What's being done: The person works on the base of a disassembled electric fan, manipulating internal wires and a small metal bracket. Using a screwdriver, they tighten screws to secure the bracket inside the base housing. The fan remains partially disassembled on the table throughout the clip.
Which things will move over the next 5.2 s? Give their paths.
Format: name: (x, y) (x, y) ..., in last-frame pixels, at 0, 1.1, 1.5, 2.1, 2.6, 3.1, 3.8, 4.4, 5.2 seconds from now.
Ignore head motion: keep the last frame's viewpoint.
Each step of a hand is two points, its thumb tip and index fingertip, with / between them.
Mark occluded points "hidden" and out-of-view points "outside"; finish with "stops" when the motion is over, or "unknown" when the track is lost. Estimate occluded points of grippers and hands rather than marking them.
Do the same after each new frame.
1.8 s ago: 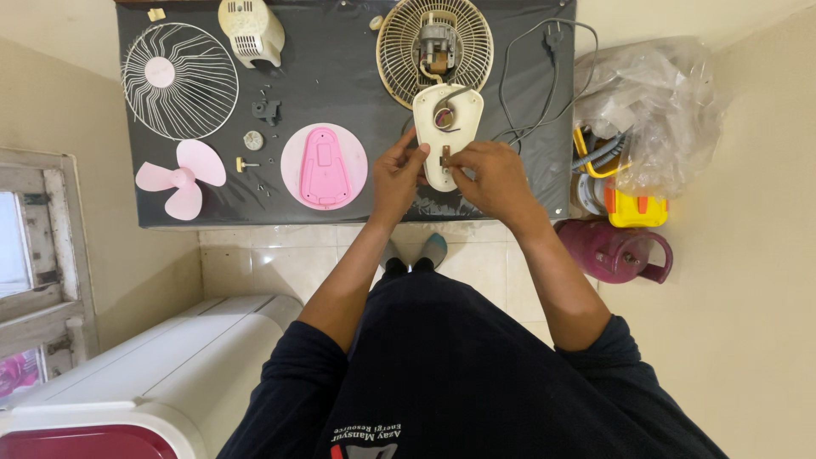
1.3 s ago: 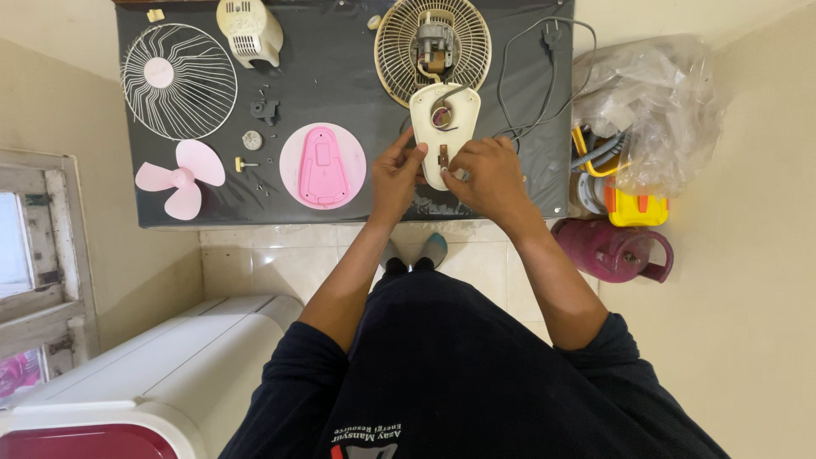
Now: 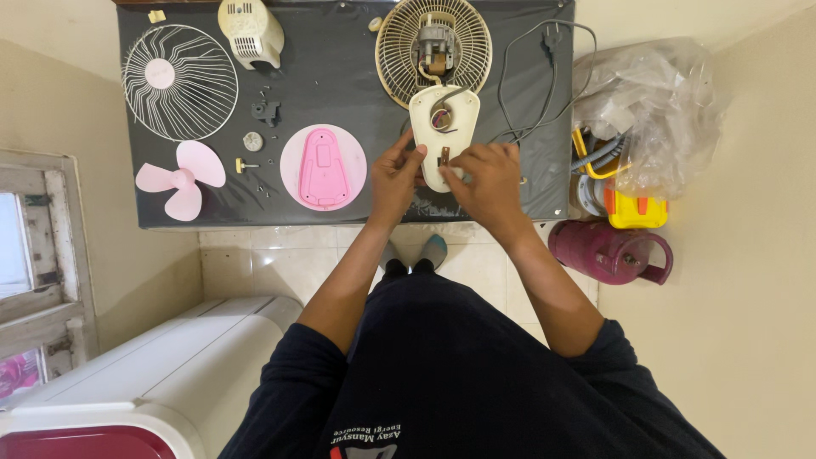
blue-handled screwdriver: hidden (489, 189) (513, 164) (511, 179) (493, 186) (487, 184) (484, 181) (483, 179) (478, 175)
left hand: (422, 147)/(417, 127) (419, 149)/(412, 129) (426, 148)/(415, 126) (445, 153)/(434, 129) stops
right hand: (441, 170)/(451, 167) (502, 192)/(498, 183) (520, 178)/(523, 167) (511, 186)/(519, 173) (497, 196)/(503, 184) (490, 194)/(496, 182) (486, 188)/(498, 182) (468, 182)/(490, 178) (467, 179)/(493, 181)

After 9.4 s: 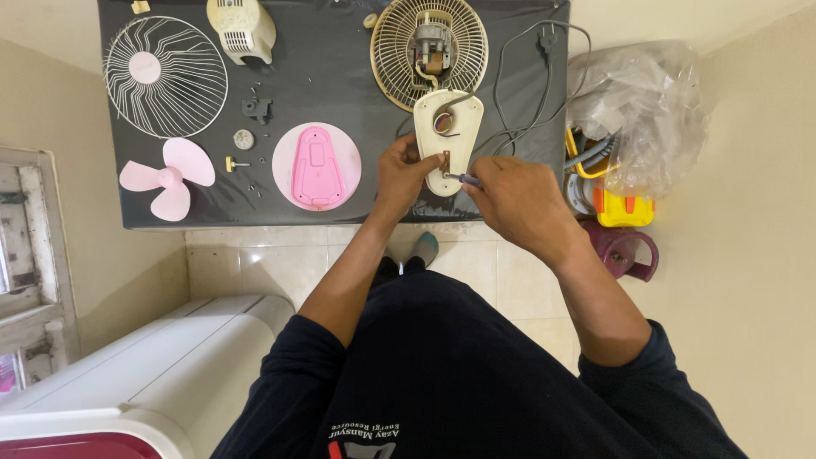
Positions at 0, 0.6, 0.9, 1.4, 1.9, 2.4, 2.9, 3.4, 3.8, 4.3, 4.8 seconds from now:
right hand: (464, 190)/(479, 180) (466, 187)/(483, 183) (465, 183)/(489, 185) (473, 182)/(487, 175) (468, 186)/(480, 168) (458, 178)/(486, 180) (476, 191)/(485, 175) (470, 180)/(500, 180) (471, 188)/(490, 183) (478, 184)/(483, 173) (468, 184)/(495, 179)

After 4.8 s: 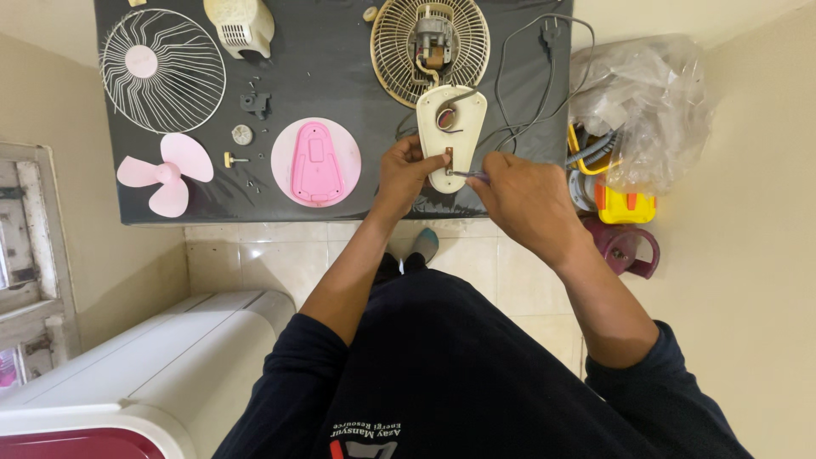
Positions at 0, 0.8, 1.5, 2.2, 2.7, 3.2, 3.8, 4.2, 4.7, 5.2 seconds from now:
blue-handled screwdriver: (476, 176) (477, 181) (478, 181) (473, 181) (477, 182) (475, 181) (513, 187) (496, 188) (501, 183) (501, 183)
left hand: (446, 155)/(438, 140) (446, 161)/(438, 145) (444, 157)/(437, 141) (443, 158)/(437, 144) (439, 159)/(433, 145) (438, 157)/(431, 144) (435, 165)/(429, 151) (436, 164)/(429, 152) (434, 170)/(426, 154) (432, 192)/(425, 170)
right hand: (468, 184)/(495, 179) (463, 184)/(494, 186) (464, 183)/(492, 187) (472, 190)/(489, 183) (477, 192)/(491, 176) (466, 182)/(492, 189) (520, 196)/(522, 178) (507, 193)/(504, 184) (484, 169)/(486, 156) (461, 184)/(459, 169)

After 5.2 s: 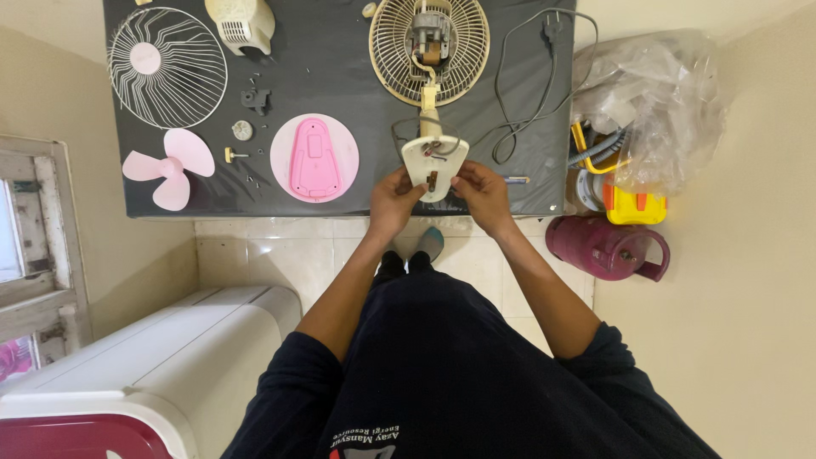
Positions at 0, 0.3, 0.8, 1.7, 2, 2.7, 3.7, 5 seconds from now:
left hand: (425, 186)/(419, 164) (416, 187)/(413, 164) (411, 189)/(396, 160) (247, 157)/(241, 139) (202, 138)/(202, 123) (208, 118)/(214, 123) (218, 119)/(220, 124) (303, 149)/(310, 144)
right hand: (454, 178)/(453, 163) (450, 182)/(448, 168) (461, 178)/(459, 165) (287, 142)/(287, 126) (229, 131)/(229, 124) (213, 116)/(210, 112) (214, 112)/(212, 109) (314, 147)/(313, 143)

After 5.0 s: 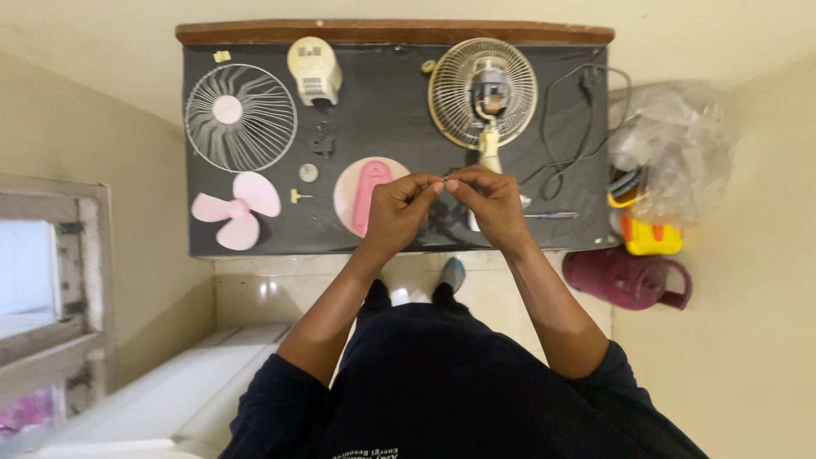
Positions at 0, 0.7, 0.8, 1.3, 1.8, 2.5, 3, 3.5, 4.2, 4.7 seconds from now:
cream fan body with motor and rear grille: (488, 135) (488, 135) (488, 135) (491, 137) (494, 143) (504, 135) stops
small metal screw: (445, 180) (552, 197) (552, 193) (559, 202) (573, 197) hidden hidden hidden hidden hidden
left hand: (439, 187)/(443, 182) (553, 204)/(553, 195) (547, 205)/(545, 190) (504, 226)/(495, 204) (510, 205)/(506, 199) (522, 181)/(526, 182) stops
right hand: (450, 186)/(446, 182) (557, 201)/(550, 196) (561, 198)/(555, 193) (567, 206)/(562, 201) (580, 202)/(577, 196) (555, 199)/(556, 192) (552, 197)/(551, 192) (548, 201)/(546, 197) (551, 200)/(548, 197) (550, 198)/(554, 197)

